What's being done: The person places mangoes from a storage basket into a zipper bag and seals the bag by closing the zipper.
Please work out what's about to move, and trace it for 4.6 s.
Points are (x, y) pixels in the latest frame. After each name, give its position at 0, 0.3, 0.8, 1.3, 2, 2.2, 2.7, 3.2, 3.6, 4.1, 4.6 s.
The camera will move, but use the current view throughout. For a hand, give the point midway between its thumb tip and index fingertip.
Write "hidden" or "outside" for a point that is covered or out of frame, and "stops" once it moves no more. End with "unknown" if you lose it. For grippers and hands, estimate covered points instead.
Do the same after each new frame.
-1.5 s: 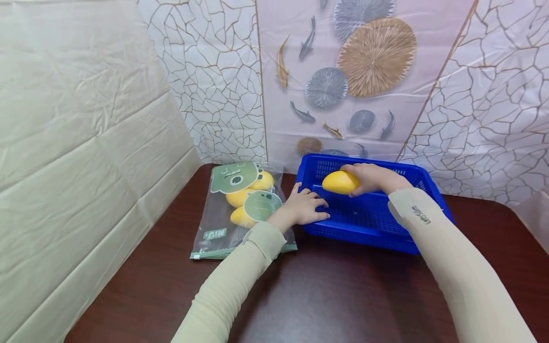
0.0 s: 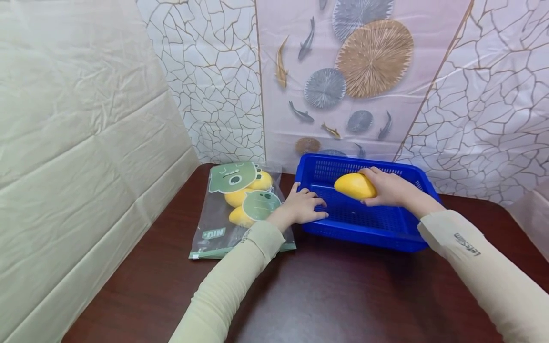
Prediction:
yellow mango: (355, 186) (360, 189) (358, 194) (358, 199) (362, 204) (363, 205) (365, 206) (361, 208) (355, 210) (349, 212) (346, 218)
right hand: (364, 187) (368, 190) (367, 196) (368, 200) (371, 204) (372, 205) (373, 206) (364, 208) (360, 210) (357, 214) (353, 219)

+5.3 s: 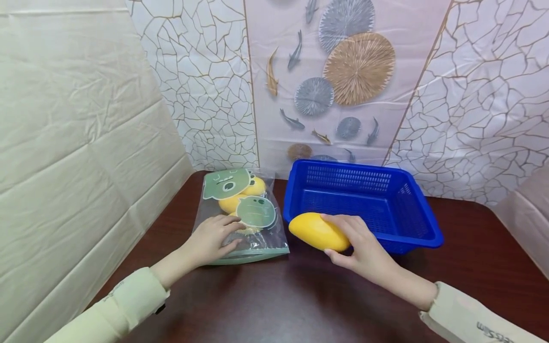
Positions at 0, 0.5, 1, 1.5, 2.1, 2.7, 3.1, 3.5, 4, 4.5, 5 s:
yellow mango: (319, 232) (303, 243) (293, 251) (290, 255) (285, 260) (279, 265) (272, 268) (262, 266) (254, 259) (252, 255) (246, 253)
left hand: (249, 234) (239, 241) (233, 251) (226, 253) (217, 249) (218, 239) (220, 233) stops
right hand: (328, 234) (316, 243) (305, 252) (301, 254) (296, 260) (288, 265) (282, 265) (268, 266) (259, 262) (256, 261) (253, 255)

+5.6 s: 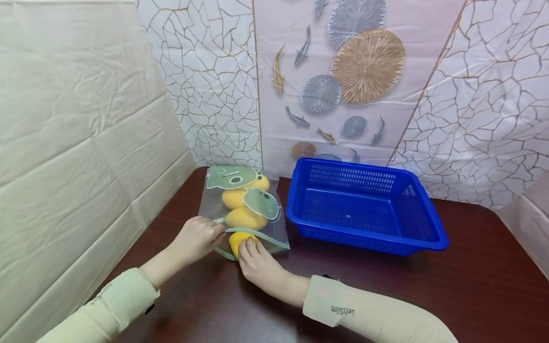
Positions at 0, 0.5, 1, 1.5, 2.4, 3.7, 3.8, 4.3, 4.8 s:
yellow mango: (244, 245) (244, 237) (243, 229) stops
left hand: (226, 232) (226, 233) (225, 233) (224, 234) (225, 241) (203, 244) (201, 245) (197, 251) (198, 250)
right hand: (249, 249) (244, 242) (243, 238) (242, 239) (252, 259) (255, 256) (253, 257) (232, 257) (219, 245)

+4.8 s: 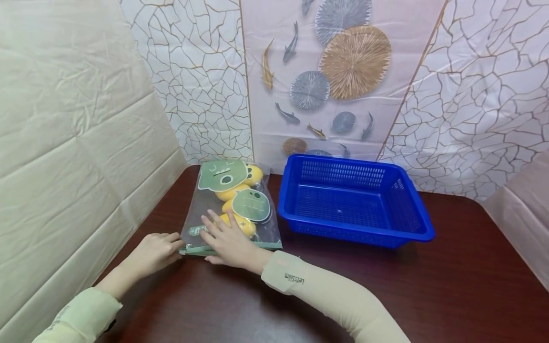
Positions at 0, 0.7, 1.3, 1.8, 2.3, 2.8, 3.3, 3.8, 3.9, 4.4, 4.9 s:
left hand: (190, 249) (187, 243) (188, 244) (185, 244) (183, 245) (183, 245) (181, 245) (189, 251) (195, 250) (203, 246) (202, 247)
right hand: (211, 243) (201, 245) (193, 243) (197, 241) (199, 242) (211, 243) (218, 245) (222, 245) (222, 245) (224, 246) (236, 246)

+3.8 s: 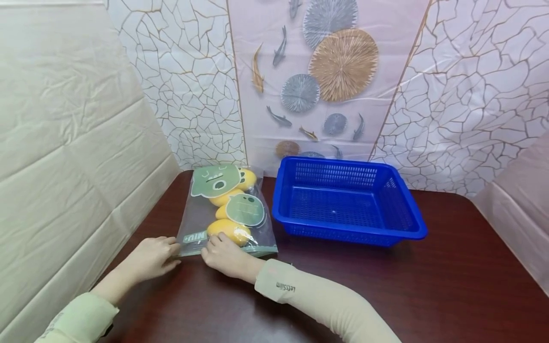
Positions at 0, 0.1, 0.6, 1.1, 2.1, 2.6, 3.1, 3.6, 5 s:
clear zipper bag with green cartoon print: (226, 211) (226, 210) (227, 210) (227, 210) (225, 211) (225, 210) (225, 210) (225, 211) (225, 222)
left hand: (183, 257) (188, 256) (197, 251) (196, 252) (193, 252) (192, 251) (192, 245) (186, 239) (186, 267)
right hand: (216, 250) (217, 250) (218, 251) (230, 250) (256, 250) (276, 249) (281, 246) (280, 248) (299, 261)

